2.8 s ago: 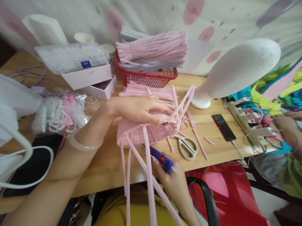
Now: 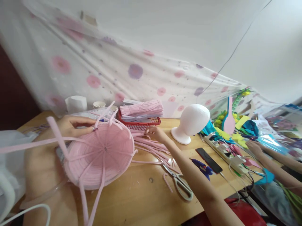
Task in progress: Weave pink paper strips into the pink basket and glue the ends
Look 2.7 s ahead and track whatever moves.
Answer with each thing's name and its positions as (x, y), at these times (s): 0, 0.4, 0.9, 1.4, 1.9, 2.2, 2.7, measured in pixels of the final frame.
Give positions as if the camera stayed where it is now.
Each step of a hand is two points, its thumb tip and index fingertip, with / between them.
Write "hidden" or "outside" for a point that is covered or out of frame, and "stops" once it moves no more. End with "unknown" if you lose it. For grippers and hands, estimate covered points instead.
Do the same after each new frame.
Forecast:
pink woven basket: hidden (115, 153) (139, 163) (139, 165) (138, 163) stops
long pink strip: hidden (193, 109) (196, 171) (187, 204) (183, 208) (183, 209) (183, 205)
right hand: (143, 133)/(144, 133) (190, 108)/(204, 95) (184, 159)/(175, 148) (150, 164)/(148, 170) (146, 162)/(144, 165) (146, 164)/(144, 169) (144, 166)/(144, 171)

